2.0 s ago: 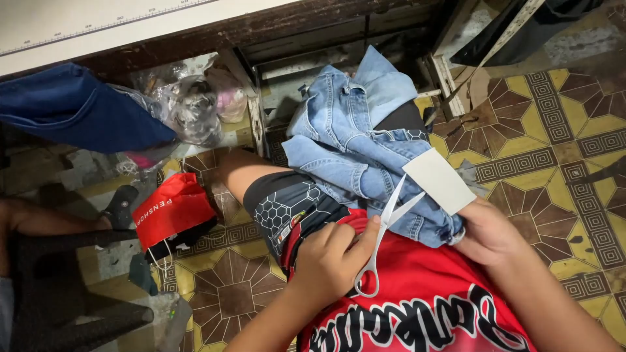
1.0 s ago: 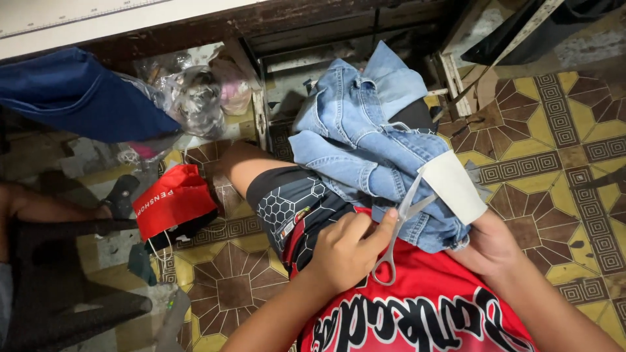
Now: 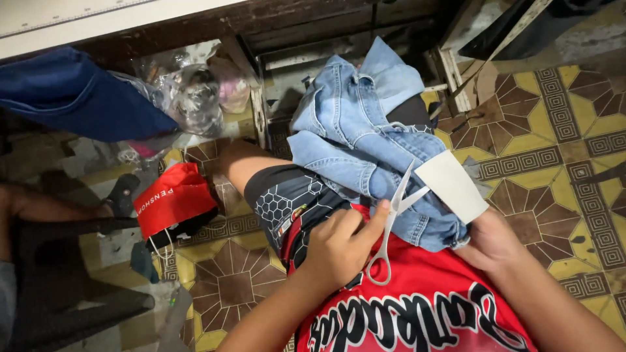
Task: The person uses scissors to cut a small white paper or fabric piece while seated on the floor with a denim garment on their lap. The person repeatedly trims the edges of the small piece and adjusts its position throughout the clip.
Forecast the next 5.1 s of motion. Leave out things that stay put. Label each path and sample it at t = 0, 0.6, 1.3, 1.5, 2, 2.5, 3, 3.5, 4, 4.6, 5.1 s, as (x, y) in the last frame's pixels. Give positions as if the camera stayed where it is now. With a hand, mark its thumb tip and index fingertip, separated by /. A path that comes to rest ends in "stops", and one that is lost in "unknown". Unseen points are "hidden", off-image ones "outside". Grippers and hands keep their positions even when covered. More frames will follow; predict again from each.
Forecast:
silver scissors: (392, 214) (385, 211) (378, 159) (399, 154) (400, 150) (405, 161) (379, 160) (363, 163) (263, 210) (385, 204) (380, 197)
white rectangular label: (451, 187) (450, 193) (458, 177) (459, 177) (466, 174) (438, 179) (443, 200) (444, 201) (431, 209) (395, 201) (392, 203)
light blue denim jeans: (374, 147) (373, 147) (369, 142) (368, 136) (370, 134) (373, 135) (369, 138) (374, 137) (367, 142) (352, 134) (354, 131)
left hand: (369, 216)/(385, 206) (364, 221)/(376, 204) (412, 193)/(405, 183) (438, 182)/(415, 182) (440, 186)/(406, 180) (421, 195)/(398, 192) (408, 198)/(379, 190) (388, 194)/(372, 204) (303, 216)/(311, 190) (382, 246)/(375, 220) (376, 232)/(372, 216)
right hand: (459, 199)/(436, 185) (447, 208)/(423, 197) (465, 188)/(459, 169) (466, 188)/(456, 172) (481, 182)/(449, 191) (450, 195)/(449, 151) (441, 169)/(439, 168) (441, 171)/(435, 171) (432, 181)/(425, 182) (399, 173)/(398, 175) (400, 180)/(399, 177)

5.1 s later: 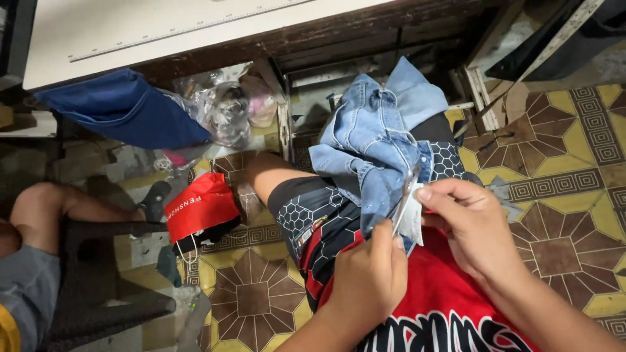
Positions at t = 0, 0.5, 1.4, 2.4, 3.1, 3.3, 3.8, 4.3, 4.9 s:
silver scissors: (400, 211) (405, 196) (404, 194) (361, 196) (364, 198) (364, 201) (361, 202) (400, 221) (404, 212)
white rectangular label: (412, 217) (411, 215) (412, 220) (424, 220) (399, 222) (400, 224) (425, 229) (421, 232) (419, 230)
left hand: (396, 246)/(392, 229) (398, 231)/(391, 218) (400, 223)/(393, 220) (377, 209)/(371, 204) (393, 220)/(375, 204) (389, 226)/(374, 207) (392, 218)/(379, 206) (393, 251)/(389, 241) (394, 235)/(387, 241)
right hand: (421, 195)/(419, 192) (421, 206)/(419, 197) (418, 209)/(416, 204) (441, 206)/(441, 203) (389, 256)/(410, 216) (384, 258)/(418, 202) (428, 213)/(419, 217) (431, 218)/(432, 244) (427, 225)/(414, 220)

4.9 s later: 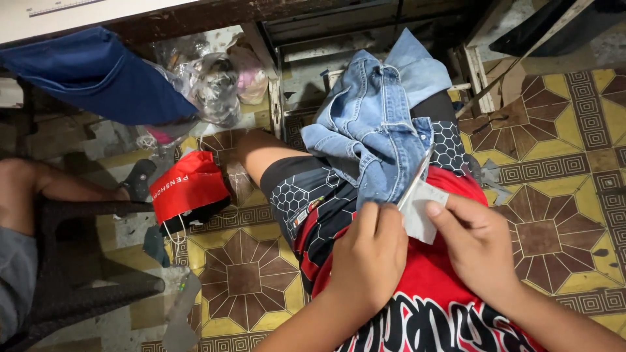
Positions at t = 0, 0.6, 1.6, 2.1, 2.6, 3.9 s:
silver scissors: (409, 194) (373, 178) (387, 195) (408, 194) (374, 169) (368, 194)
white rectangular label: (423, 212) (433, 211) (432, 214) (428, 214) (435, 214) (461, 170)
left hand: (398, 218)/(390, 224) (403, 200)/(380, 181) (384, 221)/(379, 218) (398, 227)/(388, 238) (408, 191)/(382, 185) (399, 218)/(383, 210)
right hand: (432, 207)/(417, 202) (449, 209)/(432, 212) (437, 200)/(431, 196) (438, 201)/(433, 202) (449, 205)/(442, 198) (452, 204)/(433, 215)

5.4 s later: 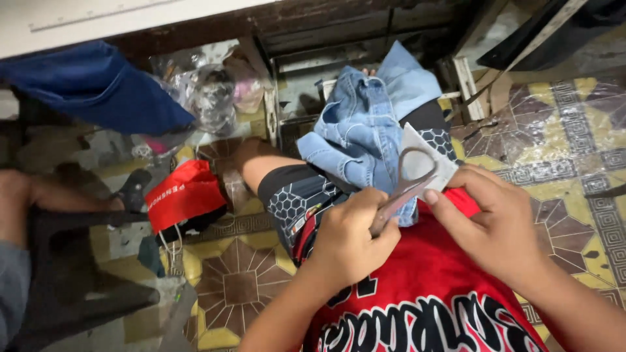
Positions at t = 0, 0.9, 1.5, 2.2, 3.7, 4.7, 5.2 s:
silver scissors: (389, 207) (376, 242) (437, 177) (436, 157) (361, 152) (412, 172) (402, 170)
white rectangular label: (428, 164) (437, 159) (433, 130) (440, 136) (484, 111) (458, 191) (450, 191)
light blue denim jeans: (369, 132) (370, 144) (385, 118) (393, 122) (403, 133) (382, 127) (378, 125)
left hand: (387, 220)/(380, 213) (356, 255)/(362, 249) (419, 166)/(423, 165) (398, 148)/(417, 149) (363, 165)/(353, 167) (418, 197)/(405, 195) (407, 193)/(379, 188)
right hand: (430, 193)/(441, 205) (454, 199)/(478, 204) (475, 159)/(474, 145) (516, 150)/(478, 153) (517, 142)/(500, 141) (455, 220)/(452, 229) (430, 215)/(426, 222)

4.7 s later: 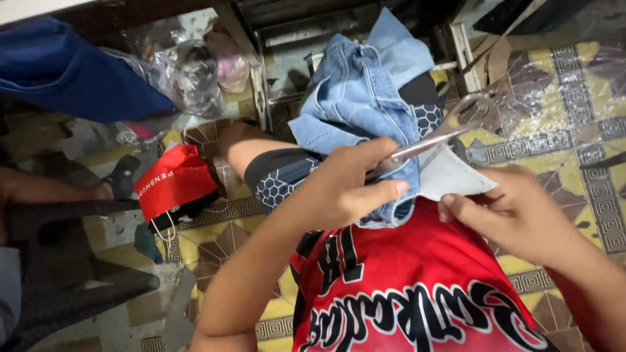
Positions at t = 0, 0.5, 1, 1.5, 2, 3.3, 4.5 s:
silver scissors: (399, 157) (388, 156) (394, 192) hidden hidden (406, 196) (385, 191)
white rectangular label: (450, 175) (441, 175) (471, 183) (498, 168) (523, 154) (450, 194) (462, 209)
light blue denim jeans: (367, 108) (363, 106) (367, 119) (442, 39) (466, 176) (427, 127) (418, 127)
left hand: (405, 185)/(392, 183) (394, 181)/(364, 176) (425, 227)/(389, 189) outside/(557, 30) (406, 166)/(401, 168) (386, 221)/(385, 225) (409, 203)/(396, 208)
right hand: (446, 206)/(443, 215) (420, 202)/(416, 209) (455, 208)/(433, 249) (588, 130)/(556, 163) (511, 185)/(496, 192) (438, 219)/(437, 245) (448, 233)/(451, 253)

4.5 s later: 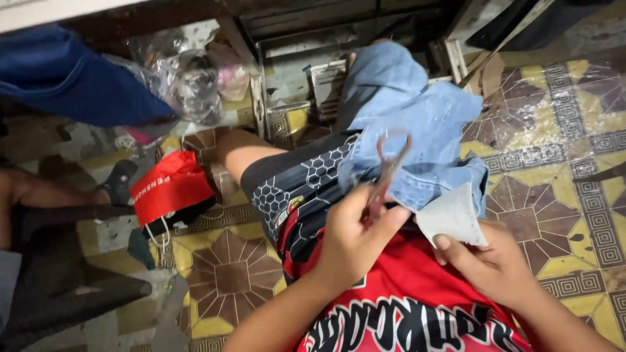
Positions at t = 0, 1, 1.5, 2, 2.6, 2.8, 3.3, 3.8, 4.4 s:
silver scissors: (378, 198) (407, 218) (401, 224) (402, 224) (420, 213) (413, 214) (402, 190) (407, 214) (402, 221)
white rectangular label: (453, 217) (469, 207) (463, 211) (461, 210) (460, 212) (452, 213) (458, 211) (455, 211) (461, 214)
left hand: (401, 210)/(389, 215) (393, 228)/(393, 234) (385, 235)/(374, 243) (384, 238)/(372, 239) (404, 222)/(401, 223) (401, 220)/(400, 218) (427, 193)/(402, 212) (400, 222)/(403, 212) (385, 237)/(383, 237)
right hand: (438, 241)/(442, 261) (453, 223)/(428, 220) (447, 232)/(437, 236) (445, 229)/(435, 229) (443, 230)/(443, 246) (437, 229)/(432, 251) (448, 226)/(440, 240) (445, 219)/(454, 248) (446, 223)/(445, 224)

